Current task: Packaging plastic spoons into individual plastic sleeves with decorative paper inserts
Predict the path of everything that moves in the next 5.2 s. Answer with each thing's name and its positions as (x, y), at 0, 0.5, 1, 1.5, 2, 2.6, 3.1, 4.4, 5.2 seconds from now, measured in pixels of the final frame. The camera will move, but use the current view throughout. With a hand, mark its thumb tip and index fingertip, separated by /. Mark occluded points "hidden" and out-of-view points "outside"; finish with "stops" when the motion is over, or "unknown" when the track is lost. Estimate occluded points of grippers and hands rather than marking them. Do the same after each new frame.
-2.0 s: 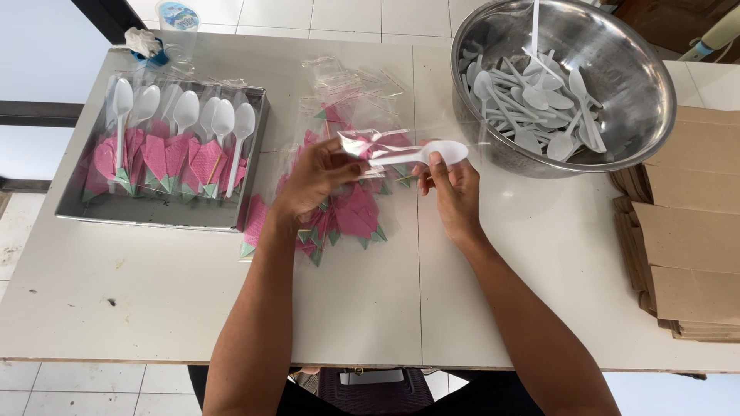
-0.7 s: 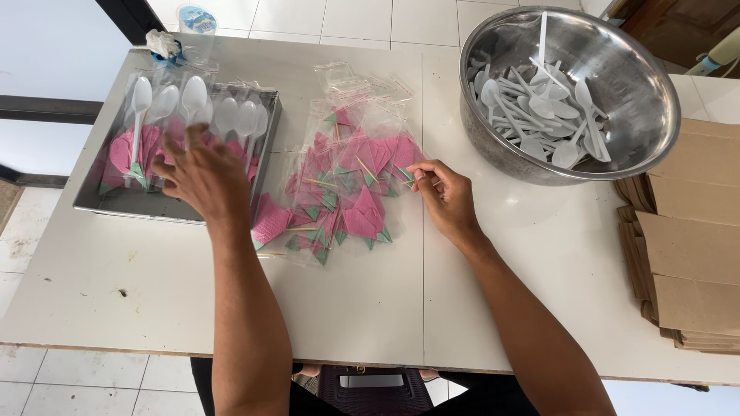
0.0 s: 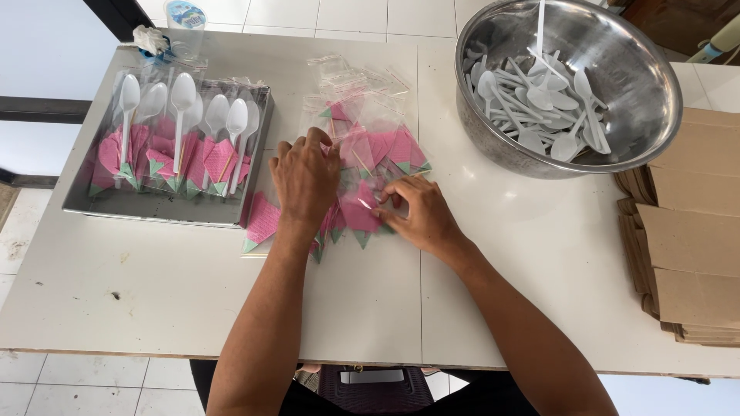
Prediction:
clear sleeve with pink napkin: (360, 201) (372, 167) (369, 173) (372, 168) (381, 157) (372, 165) (373, 160) (362, 138) (355, 139)
left hand: (337, 151)/(327, 149) (343, 127)/(356, 162) (364, 135)/(365, 132) (372, 140)/(361, 139) (356, 132)/(327, 120) (384, 132)/(393, 142) (385, 161)/(385, 161) (336, 122)/(315, 121) (354, 133)/(306, 111)
right hand: (370, 213)/(382, 201) (396, 185)/(398, 174) (390, 196)/(388, 185) (398, 178)/(401, 150) (416, 169)/(415, 156) (393, 184)/(392, 163) (414, 179)/(421, 157) (412, 170)/(404, 147) (395, 193)/(387, 152)

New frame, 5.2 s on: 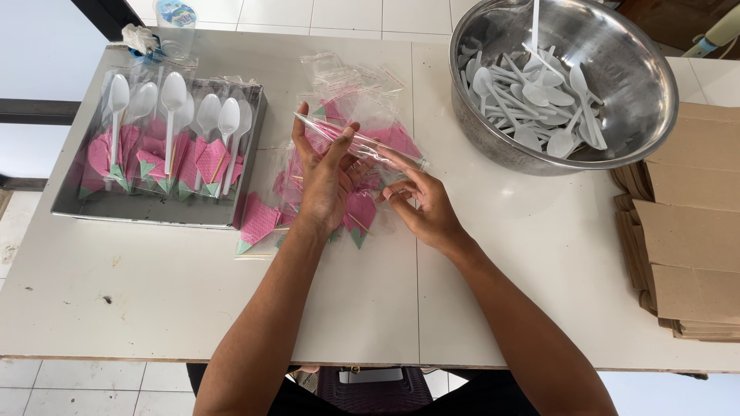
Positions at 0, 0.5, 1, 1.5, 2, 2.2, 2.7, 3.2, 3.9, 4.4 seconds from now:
clear sleeve with pink napkin: (349, 138) (362, 145) (331, 130) stops
steel bowl of plastic spoons: (563, 84) (563, 84) (563, 84) (564, 80) (579, 119) (578, 121) (574, 124) stops
left hand: (348, 132)/(299, 110) (356, 134)/(312, 109) (300, 121)/(263, 121) (306, 116)/(269, 107) (303, 115)/(263, 114) (304, 116)/(264, 115) (301, 115)/(263, 113) (306, 110)/(267, 108) (306, 111)/(268, 109) (310, 113)/(272, 115)
right hand: (391, 192)/(381, 151) (384, 181)/(366, 158) (477, 137)/(466, 125) (552, 168)/(548, 151) (509, 195)/(514, 177) (494, 183)/(503, 173) (525, 179)/(508, 180) (563, 161)/(557, 167) (499, 152)/(503, 159) (485, 163)/(495, 167)

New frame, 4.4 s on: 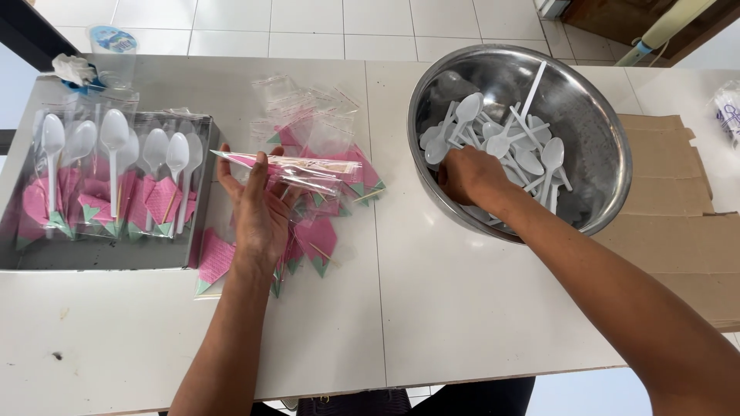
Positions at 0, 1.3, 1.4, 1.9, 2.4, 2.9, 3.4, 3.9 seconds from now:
clear sleeve with pink napkin: (290, 168) (264, 169) (261, 169) (270, 164) (270, 168) (270, 168) (269, 169) (272, 175)
white plastic spoon: hidden hidden hidden hidden hidden (467, 107) (400, 163) (322, 174)
left hand: (259, 155)/(223, 153) (243, 160)/(251, 167) (242, 159)/(250, 168) (239, 154)/(244, 162) (242, 157)/(240, 160) (240, 156)/(236, 160) (240, 156)/(237, 159) (247, 156)/(238, 159)
right hand: (442, 185)/(451, 187) (363, 133)/(351, 120) (409, 115)/(398, 105) (429, 152)/(447, 155) (438, 152)/(445, 145) (465, 133)/(473, 127) (466, 147)/(439, 135) (357, 158)/(357, 155)

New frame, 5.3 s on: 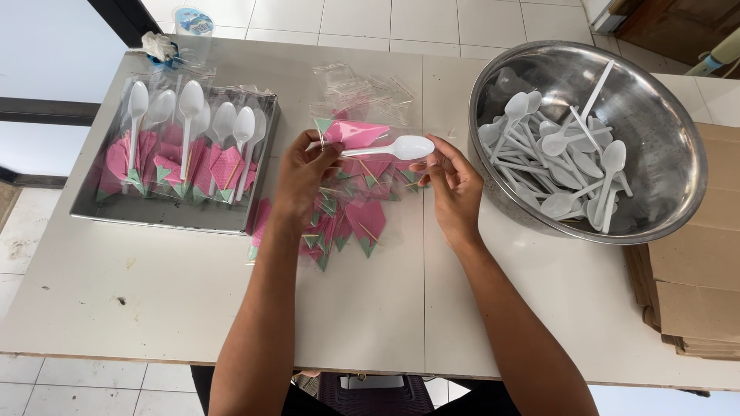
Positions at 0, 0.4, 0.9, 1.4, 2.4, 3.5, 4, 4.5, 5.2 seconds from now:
clear sleeve with pink napkin: (376, 141) (291, 96) (205, 131) (208, 144) stops
white plastic spoon: (391, 149) (309, 90) (214, 125) stops
clear sleeve with pink napkin: hidden (372, 151) (372, 151) (372, 151) (377, 159) (374, 187) (381, 203) (373, 168) (370, 152)
left hand: (340, 150)/(333, 140) (273, 125)/(238, 109) (191, 174)/(156, 132) (230, 147)/(223, 126) (361, 148)/(358, 131) (384, 156)/(378, 158) (397, 186)/(401, 175) (359, 171)/(349, 148) (341, 133)/(303, 115)
right hand: (431, 159)/(431, 136) (432, 166)/(438, 136) (423, 171)/(425, 145) (389, 189)/(377, 168) (394, 196)/(392, 178) (406, 182)/(410, 169) (406, 179)/(406, 160) (426, 169)/(427, 156) (398, 188)/(391, 167)

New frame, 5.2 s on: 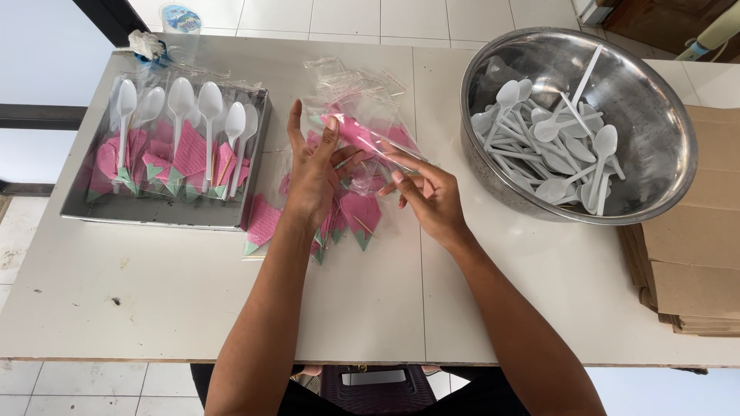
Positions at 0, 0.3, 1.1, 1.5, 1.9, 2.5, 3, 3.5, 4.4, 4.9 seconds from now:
clear sleeve with pink napkin: (364, 140) (353, 140) (348, 136) (335, 133) (333, 133) (335, 133) (335, 131) (335, 132) (338, 129) (348, 130)
white plastic spoon: hidden hidden hidden hidden hidden hidden (552, 123) (551, 108) (469, 126) (389, 140)
left hand: (335, 120)/(296, 106) (333, 119)/(296, 101) (316, 120)/(288, 115) (293, 117)/(281, 128) (294, 117)/(283, 126) (292, 116)/(282, 126) (295, 115)/(284, 125) (295, 116)/(285, 126) (294, 114)/(296, 130) (303, 118)/(305, 132)
right hand: (393, 174)/(386, 154) (371, 190)/(369, 154) (390, 183)/(375, 157) (482, 122)/(462, 107) (566, 130)/(534, 124) (570, 138)/(541, 125) (557, 107)/(542, 98) (557, 95)/(549, 67) (492, 121)/(503, 106) (410, 135)/(422, 121)

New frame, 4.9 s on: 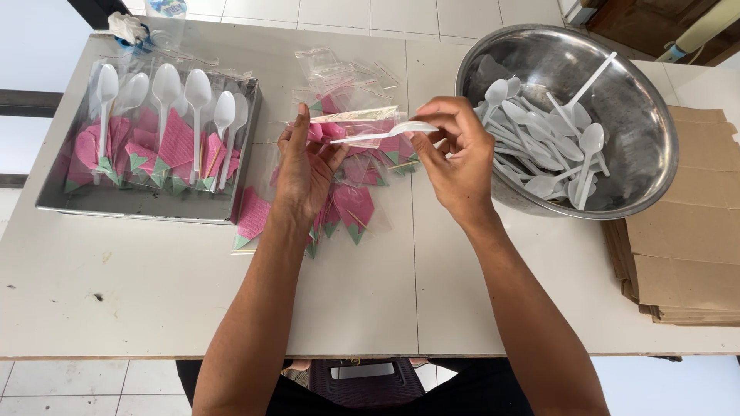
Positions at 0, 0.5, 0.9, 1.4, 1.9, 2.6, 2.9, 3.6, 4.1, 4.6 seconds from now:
clear sleeve with pink napkin: (343, 122) (343, 123) (345, 124) (347, 118) (352, 118) (351, 115) (357, 115) (359, 116) (363, 133) (148, 65)
white plastic spoon: (388, 133) (383, 129) (369, 131) (372, 122) (374, 125) (365, 118) (367, 118) (367, 121) (373, 140) (161, 61)
left hand: (299, 109)/(299, 124) (298, 107)/(298, 126) (299, 107)/(297, 124) (302, 123)/(299, 114) (314, 119)/(304, 117) (313, 113)/(305, 113) (318, 116)/(311, 114) (324, 117)/(319, 115) (340, 152)/(335, 133) (152, 110)/(118, 92)
right hand: (410, 129)/(422, 115) (421, 120)/(410, 111) (400, 128)/(391, 113) (406, 124)/(396, 132) (404, 126)/(398, 124) (409, 141)/(416, 116) (399, 148)/(421, 110) (399, 152)/(416, 112) (417, 146)/(429, 110) (409, 152)/(424, 119)

